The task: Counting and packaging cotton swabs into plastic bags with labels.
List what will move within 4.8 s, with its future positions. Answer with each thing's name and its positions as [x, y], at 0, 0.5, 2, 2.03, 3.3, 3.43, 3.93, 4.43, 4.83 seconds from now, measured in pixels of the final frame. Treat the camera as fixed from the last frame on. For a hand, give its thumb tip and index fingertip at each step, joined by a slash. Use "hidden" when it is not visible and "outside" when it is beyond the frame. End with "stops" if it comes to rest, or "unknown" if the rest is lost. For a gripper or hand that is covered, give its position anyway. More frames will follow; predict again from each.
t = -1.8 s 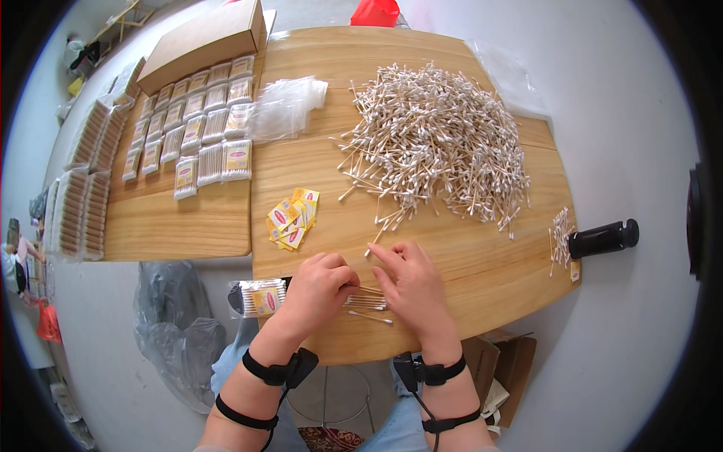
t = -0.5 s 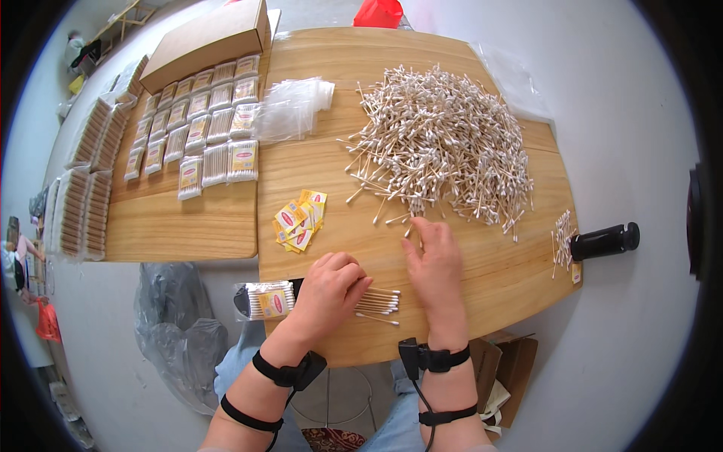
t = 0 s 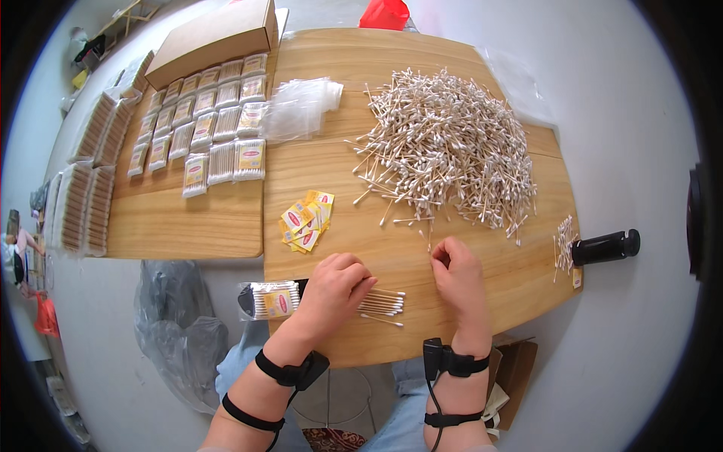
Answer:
single cotton swab: [430, 236] [395, 276] [396, 280] [396, 280] hidden hidden hidden hidden hidden
left hand: [371, 280]/[364, 279] [374, 281]/[380, 255] [372, 270]/[374, 248] [374, 269]/[376, 247] [344, 283]/[366, 264] [340, 282]/[363, 263] [352, 293]/[375, 264] [342, 286]/[359, 258] [342, 285]/[360, 258]
right hand: [434, 260]/[438, 257] [422, 256]/[429, 250] [425, 252]/[420, 251] [434, 252]/[425, 249] [418, 280]/[397, 257] [423, 282]/[400, 261] [417, 288]/[397, 262] [418, 291]/[403, 263] [416, 285]/[397, 260]

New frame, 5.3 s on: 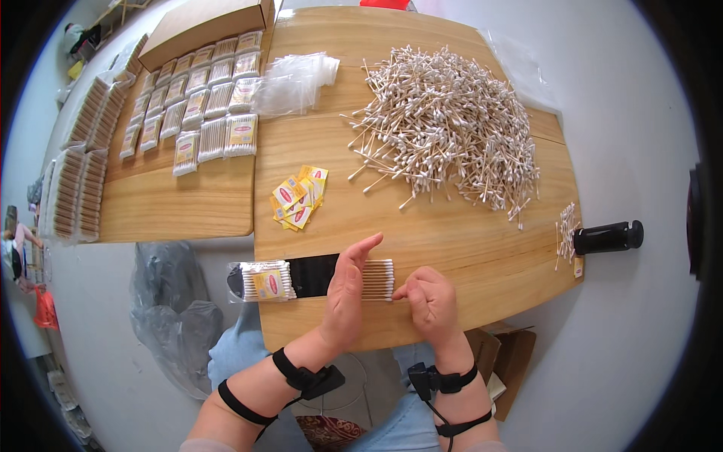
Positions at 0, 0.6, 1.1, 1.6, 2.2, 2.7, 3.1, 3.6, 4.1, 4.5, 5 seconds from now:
labeled clear bag of cotton swabs: [264, 281] [264, 281] [264, 281] [264, 281] [264, 281] [264, 281] [264, 281] [273, 281] stops
small bunch of cotton swabs: [376, 280] [375, 280] [376, 281] [376, 282] [375, 281] [375, 281] [360, 277] [322, 277] [306, 278] [303, 279] [316, 278]
right hand: [406, 281]/[400, 298] [406, 279]/[396, 290] [405, 276]/[398, 288] [403, 273]/[396, 280] [403, 269]/[396, 275] [380, 290]/[388, 258] [368, 296]/[377, 252] [334, 295]/[338, 251] [315, 295]/[314, 252] [305, 300]/[308, 255] [324, 299]/[335, 248]

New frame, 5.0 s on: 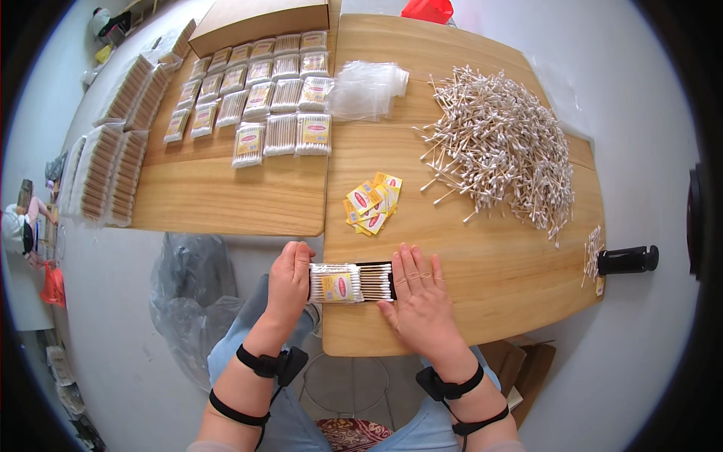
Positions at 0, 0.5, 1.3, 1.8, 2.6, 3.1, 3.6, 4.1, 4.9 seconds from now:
labeled clear bag of cotton swabs: [334, 284] [337, 285] [338, 284] [333, 283] [337, 282] [332, 287] [326, 283] [294, 276] [428, 287]
small bunch of cotton swabs: [375, 282] [367, 284] [352, 284] hidden hidden hidden hidden hidden hidden
left hand: [305, 245]/[310, 255] [307, 246]/[313, 261] [310, 245]/[314, 257] [306, 244]/[307, 253] [320, 285]/[328, 243] [320, 287]/[332, 243] [311, 282]/[320, 245] [277, 282]/[288, 242] [425, 317]/[444, 296]
right hand: [380, 303]/[398, 255] [357, 312]/[377, 257] [346, 324]/[372, 269] [338, 320]/[363, 263] [337, 319]/[356, 263] [322, 322]/[340, 264] [321, 321]/[340, 265] [299, 317]/[312, 262] [435, 287]/[438, 275]

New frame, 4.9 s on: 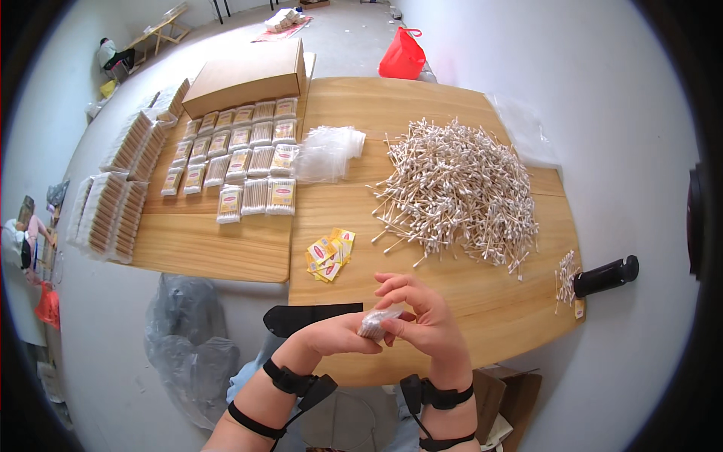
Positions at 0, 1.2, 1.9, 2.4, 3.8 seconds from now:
labeled clear bag of cotton swabs: [378, 324] [389, 295] [388, 295] [387, 298] [399, 311]
left hand: [380, 352]/[399, 333] [379, 285]/[387, 282] [379, 288]/[368, 292] [383, 295]/[365, 294] [394, 331]/[398, 325]
right hand: [380, 324]/[381, 313] [398, 290]/[402, 287] [395, 290]/[401, 293] [394, 292]/[404, 296] [421, 288]/[423, 291]

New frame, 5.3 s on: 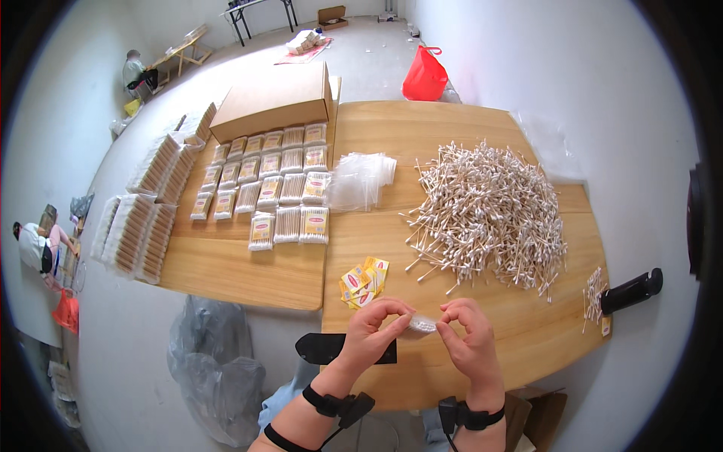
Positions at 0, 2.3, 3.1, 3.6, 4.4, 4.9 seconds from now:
labeled clear bag of cotton swabs: [420, 325] [426, 327] [421, 320] [432, 333] [446, 341] [446, 345]
left hand: [407, 320]/[407, 317] [412, 319]/[423, 310] [408, 313]/[417, 309] [429, 350]/[438, 330] [428, 350]/[440, 337] [424, 340]/[438, 340]
right hand: [437, 325]/[445, 322] [423, 317]/[426, 320] [424, 313]/[424, 315] [452, 311]/[449, 316] [461, 312]/[458, 322] [461, 311]/[458, 318]

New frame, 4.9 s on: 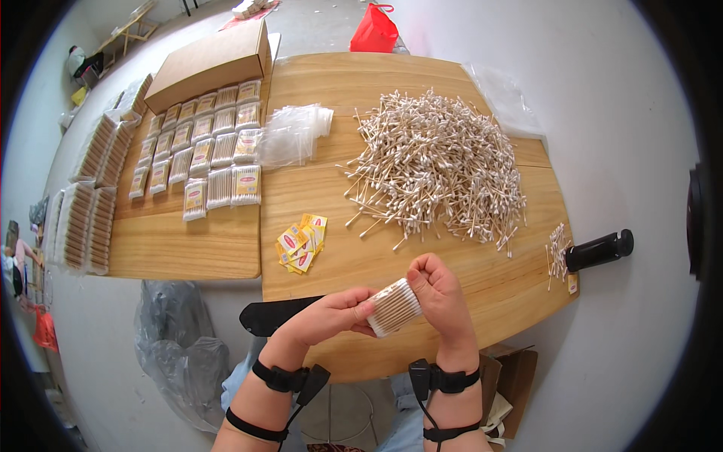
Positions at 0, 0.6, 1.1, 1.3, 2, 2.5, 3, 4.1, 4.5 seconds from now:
labeled clear bag of cotton swabs: [393, 307] [325, 271] [171, 211] [176, 200] [169, 203] stops
empty clear zip bag: hidden hidden hidden hidden hidden [378, 276] [366, 303] [360, 355] [348, 363]
left hand: [372, 302]/[389, 300] [320, 272]/[318, 256] [180, 233]/[182, 207] [178, 219]/[185, 196] [297, 176]/[283, 155] [371, 299]/[371, 260] [361, 281]/[363, 285] [348, 308]/[349, 316] [351, 307]/[352, 327]
right hand: [410, 268]/[408, 276] [417, 258]/[408, 265] [426, 246]/[419, 258] [424, 247]/[417, 258] [424, 248]/[418, 258] [381, 266]/[380, 259] [379, 289]/[370, 288] [381, 310]/[368, 317] [401, 318]/[370, 321]

